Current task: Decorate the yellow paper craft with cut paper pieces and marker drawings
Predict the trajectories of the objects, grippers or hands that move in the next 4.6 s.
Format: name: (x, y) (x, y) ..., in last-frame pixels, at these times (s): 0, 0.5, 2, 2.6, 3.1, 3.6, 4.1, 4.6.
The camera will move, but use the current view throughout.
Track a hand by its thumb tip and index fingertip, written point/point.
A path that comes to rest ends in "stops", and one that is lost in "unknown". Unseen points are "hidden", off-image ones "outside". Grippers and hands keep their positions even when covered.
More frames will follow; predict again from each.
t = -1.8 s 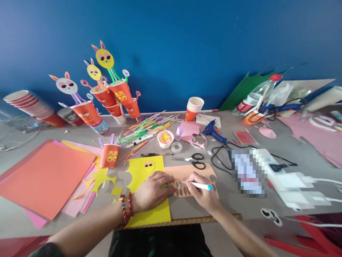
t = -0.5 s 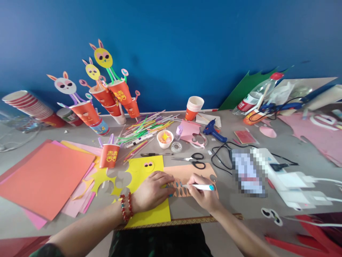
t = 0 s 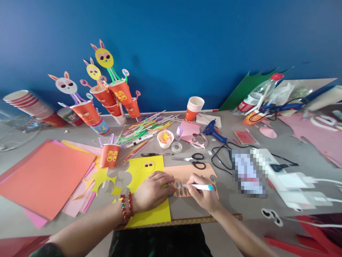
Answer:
right hand: (188, 182)/(191, 189) (188, 181)/(191, 189) (188, 181)/(191, 189) (188, 180)/(190, 187) (188, 181)/(190, 188) (188, 181)/(190, 188) (189, 181)/(192, 189) (194, 179)/(193, 183)

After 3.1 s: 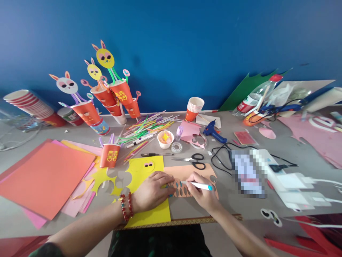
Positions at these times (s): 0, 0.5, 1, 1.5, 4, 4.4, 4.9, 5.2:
white marker with blue end: (199, 185) (199, 186) (200, 186) (205, 185) (142, 149) (147, 150) stops
black-handled scissors: (191, 160) (191, 160) (191, 160) (191, 160) (191, 160) (191, 160) (206, 167) (214, 179)
left hand: (170, 191)/(176, 191) (170, 191)/(176, 191) (169, 192)/(176, 191) (169, 193)/(176, 192) (131, 152)/(128, 154) (148, 152)/(148, 150) (174, 175)/(175, 167) (175, 175)/(175, 168)
right hand: (188, 181)/(190, 188) (188, 181)/(190, 188) (189, 182)/(192, 190) (194, 179)/(193, 183) (206, 167)/(211, 173) (202, 163)/(196, 158) (214, 175)/(215, 174) (220, 191)/(212, 182)

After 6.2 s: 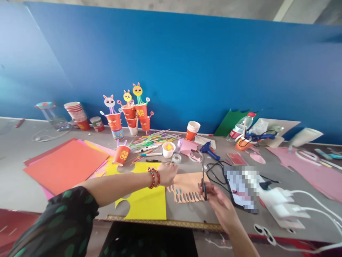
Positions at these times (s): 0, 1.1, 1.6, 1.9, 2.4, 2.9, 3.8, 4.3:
black-handled scissors: (204, 183) (169, 166) (163, 170) (164, 171) (168, 171) (166, 171) stops
peach paper sheet with cut-out holes: (188, 186) (142, 132) (143, 134) (148, 133) (151, 131) (152, 130) (148, 131) (151, 133)
left hand: (173, 183)/(176, 174) (146, 148)/(146, 145) (145, 149)/(146, 146) (146, 151)/(146, 148) (145, 144)/(145, 142) (148, 148)/(148, 145) (142, 145)/(142, 145) (145, 148)/(145, 150)
right hand: (207, 192)/(203, 186) (169, 173)/(168, 177) (163, 174)/(163, 180) (165, 176)/(165, 181) (167, 176)/(169, 182) (169, 175)/(165, 181) (170, 174)/(173, 183) (166, 173)/(170, 181)

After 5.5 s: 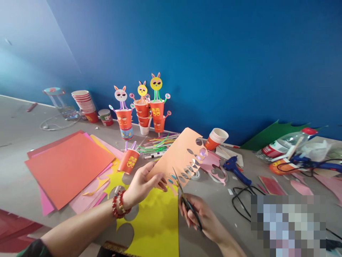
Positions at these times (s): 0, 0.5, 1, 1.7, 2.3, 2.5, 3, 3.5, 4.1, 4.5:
peach paper sheet with cut-out holes: (180, 157) (179, 157) (178, 157) (180, 160) (181, 163) (183, 164) (189, 164) (188, 168) (188, 172) (186, 175)
left hand: (165, 172)/(163, 173) (164, 173)/(163, 173) (164, 172)/(160, 174) (164, 172)/(161, 173) (163, 173)/(162, 173) (163, 173)/(161, 172) (162, 169)/(163, 181) (165, 171)/(164, 184) (165, 171)/(163, 186) (164, 172)/(163, 182)
right hand: (187, 211)/(185, 214) (185, 208)/(185, 215) (187, 207)/(186, 215) (187, 207)/(189, 217) (187, 207)/(192, 219) (186, 207)/(192, 219) (182, 207)/(188, 215) (182, 208)/(185, 218) (183, 210)/(185, 219) (184, 210)/(188, 221)

